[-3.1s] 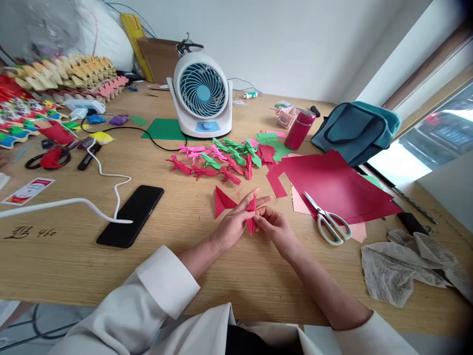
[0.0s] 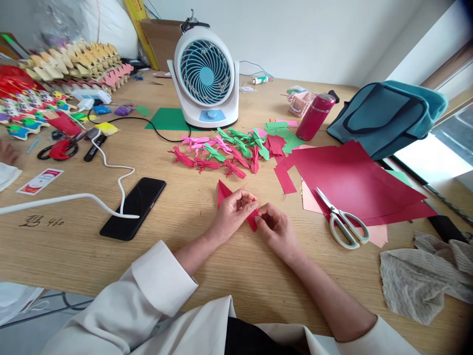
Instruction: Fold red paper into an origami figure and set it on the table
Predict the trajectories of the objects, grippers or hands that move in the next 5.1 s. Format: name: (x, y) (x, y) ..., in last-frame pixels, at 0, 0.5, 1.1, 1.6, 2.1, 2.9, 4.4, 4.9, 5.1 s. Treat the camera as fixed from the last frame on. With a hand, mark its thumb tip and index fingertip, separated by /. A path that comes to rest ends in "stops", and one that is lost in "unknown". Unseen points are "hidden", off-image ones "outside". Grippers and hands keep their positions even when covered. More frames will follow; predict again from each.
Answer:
narrow folded red origami paper: (252, 215) (252, 208) (252, 206) (254, 208) (255, 212) (256, 219) (263, 233) stops
left hand: (258, 204)/(254, 204) (261, 208)/(251, 213) (259, 207)/(252, 211) (255, 203)/(249, 209) (256, 206)/(252, 211) (255, 214)/(257, 214) (252, 247)/(264, 240) (254, 244)/(261, 242) (258, 238)/(257, 241)
right hand: (257, 218)/(259, 225) (256, 215)/(258, 222) (257, 214)/(260, 223) (266, 207)/(267, 215) (262, 210)/(263, 217) (265, 226)/(261, 224) (267, 244)/(263, 247) stops

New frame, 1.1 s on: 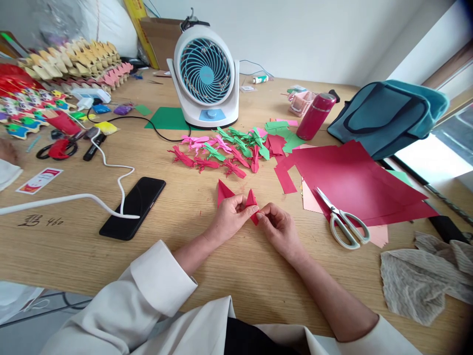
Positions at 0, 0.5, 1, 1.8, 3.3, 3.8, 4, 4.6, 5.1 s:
narrow folded red origami paper: (252, 206) (254, 208) (255, 212) (256, 219) (263, 233) stops
left hand: (259, 207)/(252, 211) (255, 203)/(249, 208) (256, 206)/(252, 211) (255, 214)/(257, 214) (252, 247)/(264, 240) (254, 244)/(261, 242) (259, 238)/(258, 241) stops
right hand: (257, 214)/(260, 223) (266, 207)/(268, 215) (262, 210)/(263, 216) (265, 226)/(261, 224) (268, 244)/(264, 247) (269, 245)/(263, 247) (270, 243)/(263, 245) (269, 241)/(264, 243) (267, 240)/(265, 243)

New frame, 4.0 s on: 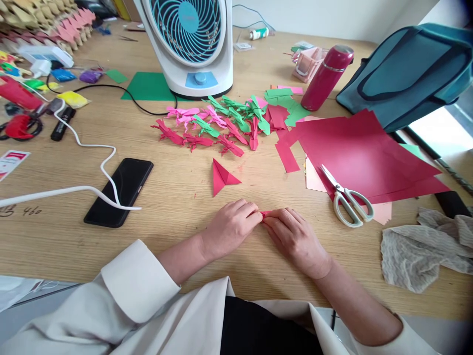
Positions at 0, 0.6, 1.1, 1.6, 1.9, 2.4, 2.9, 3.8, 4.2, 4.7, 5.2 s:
left hand: (258, 220)/(257, 223) (258, 217)/(255, 222) (259, 219)/(255, 225) (254, 216)/(253, 221) (252, 216)/(251, 220) (252, 215)/(249, 221) (251, 213)/(249, 219) (249, 212)/(246, 216) (244, 211)/(243, 216) (253, 214)/(252, 212) (260, 214)/(264, 208)
right hand: (270, 225)/(262, 227) (268, 223)/(263, 225) (267, 222)/(264, 225) (269, 220)/(267, 226) (269, 219)/(267, 224) (267, 218)/(266, 222) (267, 217)/(266, 221) (268, 217)/(267, 219) (268, 215)/(264, 215) (269, 215)/(262, 215) (271, 214)/(268, 211)

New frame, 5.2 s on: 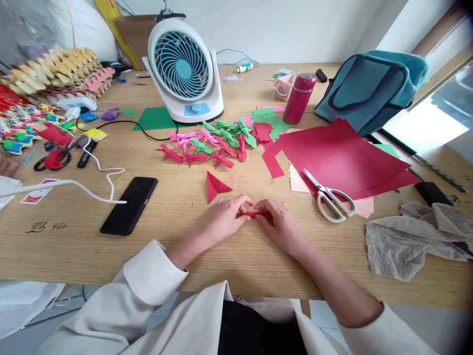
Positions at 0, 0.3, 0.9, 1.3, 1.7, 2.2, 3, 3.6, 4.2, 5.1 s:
narrow folded red origami paper: (254, 213) (258, 206) (254, 199) (252, 197) (250, 194) (250, 197) (250, 200) (248, 200) (252, 201) (252, 201)
left hand: (250, 216)/(253, 211) (256, 210)/(253, 214) (255, 205)/(249, 205) (254, 205)/(248, 206) (250, 201)/(247, 204) (251, 202)/(251, 206) (253, 207)/(253, 207) stops
right hand: (260, 215)/(256, 212) (265, 208)/(262, 202) unknown

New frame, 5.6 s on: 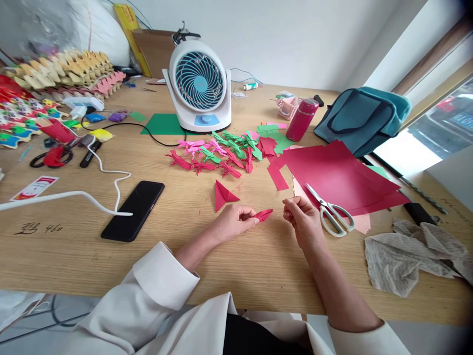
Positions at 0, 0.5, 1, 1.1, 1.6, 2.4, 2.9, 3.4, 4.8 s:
left hand: (259, 221)/(254, 228) (257, 215)/(254, 217) (260, 218)/(254, 216) (260, 217)/(254, 212) (263, 221)/(258, 214) (262, 216)/(253, 219) (262, 219)/(255, 220) (261, 215)/(251, 218) (261, 214)/(255, 217)
right hand: (282, 200)/(285, 209) (264, 214)/(269, 220) (260, 218)/(264, 223) (259, 219)/(263, 225) (258, 222)/(262, 228) (255, 222)/(260, 231) stops

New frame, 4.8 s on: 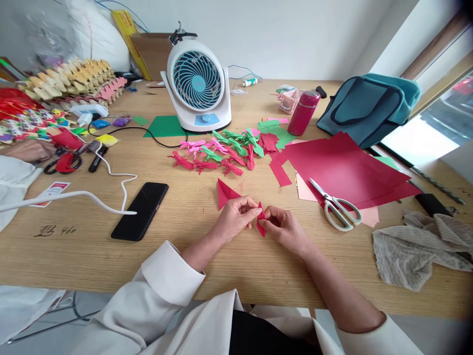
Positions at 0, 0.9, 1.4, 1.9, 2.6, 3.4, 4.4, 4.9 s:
narrow folded red origami paper: (261, 220) (260, 221) (261, 219) (262, 217) (260, 212) (259, 208) (257, 207) (260, 215)

